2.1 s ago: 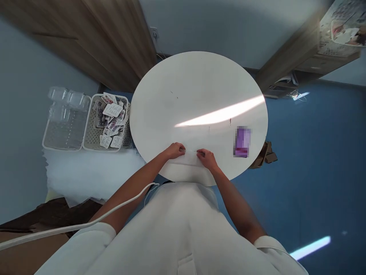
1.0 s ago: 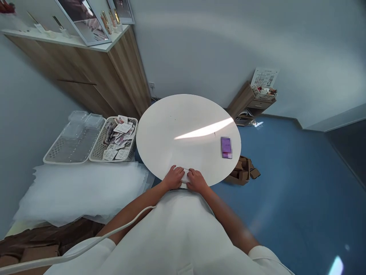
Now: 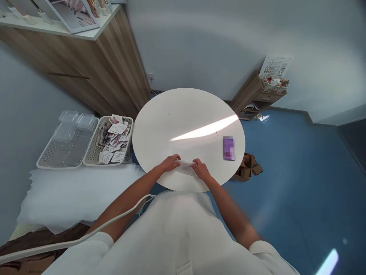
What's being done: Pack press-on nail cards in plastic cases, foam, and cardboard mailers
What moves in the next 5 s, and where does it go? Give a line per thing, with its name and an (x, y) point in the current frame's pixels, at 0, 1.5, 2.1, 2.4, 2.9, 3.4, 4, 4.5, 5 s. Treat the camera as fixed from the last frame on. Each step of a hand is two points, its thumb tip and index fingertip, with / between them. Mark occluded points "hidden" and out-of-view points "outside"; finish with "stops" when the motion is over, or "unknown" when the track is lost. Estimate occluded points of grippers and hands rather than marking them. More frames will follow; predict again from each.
white foam-wrapped nail case: (186, 166) (189, 166) (188, 168) (186, 166) (178, 167) (182, 170) (187, 166) (187, 166) (184, 172)
left hand: (180, 164)/(180, 161) (182, 171)/(189, 167) (188, 181)/(194, 168) (184, 185)/(191, 174) (173, 171)/(165, 165) (178, 172)/(176, 171) (188, 179)/(192, 177) (186, 178)/(189, 169) (182, 184)/(187, 169)
right hand: (193, 165)/(192, 162) (197, 166)/(201, 163) (197, 168)/(194, 166) (196, 173)/(195, 164) (188, 176)/(188, 164) (186, 179)/(185, 168) (191, 170)/(191, 165) (190, 173)/(189, 164) (189, 181)/(186, 168)

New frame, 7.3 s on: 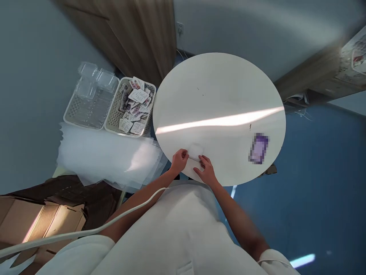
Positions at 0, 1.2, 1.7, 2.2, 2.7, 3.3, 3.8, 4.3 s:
white foam-wrapped nail case: (195, 152) (167, 126) stops
brown cardboard mailer box: (37, 225) (37, 225) (37, 225) (37, 225) (45, 226) (43, 223) (43, 230) (26, 236)
left hand: (188, 155)/(188, 153) (166, 155)/(162, 147) (158, 186)/(157, 179) (98, 249)/(98, 236) (76, 247)/(73, 239) (61, 247)/(74, 238) (38, 272)/(51, 260) outside
right hand: (195, 169)/(198, 156) (171, 158)/(175, 146) (170, 180)/(168, 177) (112, 209)/(113, 203) (70, 232)/(60, 223) (72, 242)/(69, 236) (51, 237)/(64, 212) (30, 239)/(40, 226)

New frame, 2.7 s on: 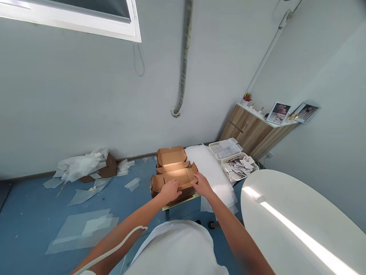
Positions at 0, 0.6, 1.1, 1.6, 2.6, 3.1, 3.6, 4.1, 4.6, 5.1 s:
brown cardboard mailer box: (174, 170) (176, 167) (175, 170) (178, 166) (259, 206) (301, 255) (289, 262) (286, 246) (286, 247) (282, 247)
left hand: (181, 193)/(181, 188) (177, 185)/(178, 188) (175, 183)/(176, 185) (174, 186)/(173, 181) (230, 198)/(228, 193) (276, 232)/(273, 226) (266, 230)/(264, 228) (263, 226)/(262, 220) (260, 246)/(264, 246) (267, 246)/(273, 240)
right hand: (193, 184)/(193, 176) (188, 188)/(186, 185) (194, 177)/(196, 173) (197, 170)/(196, 169) (298, 239)/(295, 233) outside outside outside outside (319, 267)/(315, 263)

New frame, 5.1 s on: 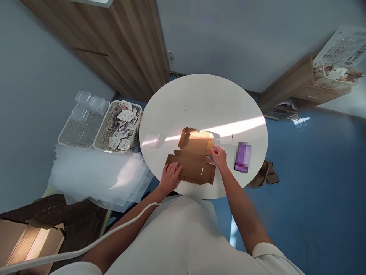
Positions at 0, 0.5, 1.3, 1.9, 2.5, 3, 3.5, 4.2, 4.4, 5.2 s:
brown cardboard mailer box: (193, 158) (192, 165) (186, 168) (186, 169) (183, 169) (183, 170) (191, 167) (199, 163) (198, 164) (201, 162)
left hand: (179, 179)/(182, 167) (178, 182)/(184, 162) (165, 178)/(162, 166) (163, 177)/(165, 171) (167, 177)/(167, 172) (166, 177)/(166, 173) (178, 189)/(177, 163) (186, 184)/(184, 159) (187, 185)/(185, 159) (193, 186)/(187, 161)
right hand: (212, 150)/(211, 147) (209, 168)/(210, 160) (191, 190)/(196, 170) (188, 192)/(195, 167) (182, 194)/(191, 167) (185, 196)/(191, 171) (196, 190)/(200, 166) (215, 177)/(222, 168) (213, 177)/(213, 169) (210, 176)/(213, 171)

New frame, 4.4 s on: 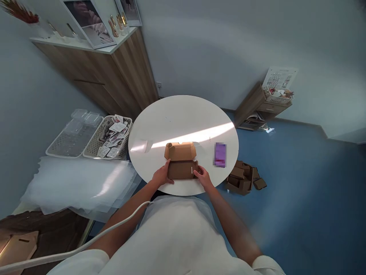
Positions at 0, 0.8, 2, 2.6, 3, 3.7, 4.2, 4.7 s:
white foam-wrapped nail case: (140, 146) (140, 146) (140, 146) (139, 147) (139, 145) (166, 154) (183, 163) (182, 166)
brown cardboard mailer box: (182, 162) (185, 161) (185, 155) stops
left hand: (173, 183)/(170, 160) (178, 184)/(172, 161) (158, 173)/(154, 166) (135, 149)/(133, 145) (135, 148)/(137, 146) (160, 160)/(162, 155) (178, 170)/(180, 164) (180, 175)/(180, 172)
right hand: (194, 171)/(196, 166) (194, 173)/(197, 170) (192, 174)/(199, 168) (145, 149)/(150, 148) (139, 148)/(141, 144) (169, 163)/(171, 155) (186, 172)/(186, 163) (189, 178)/(187, 169)

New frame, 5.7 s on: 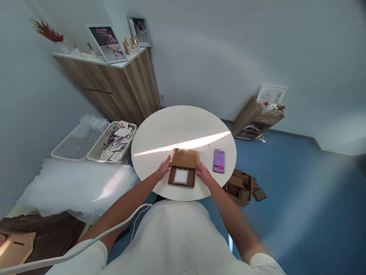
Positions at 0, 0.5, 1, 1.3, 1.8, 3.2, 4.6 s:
brown cardboard mailer box: (184, 168) (185, 167) (186, 175) (184, 178) (184, 181) (183, 176) (186, 170)
left hand: (169, 155)/(173, 160) (166, 158)/(175, 161) (160, 163)/(177, 168) (164, 160)/(175, 166) (176, 180)/(173, 174) (172, 189)/(172, 175) (175, 167)/(175, 164)

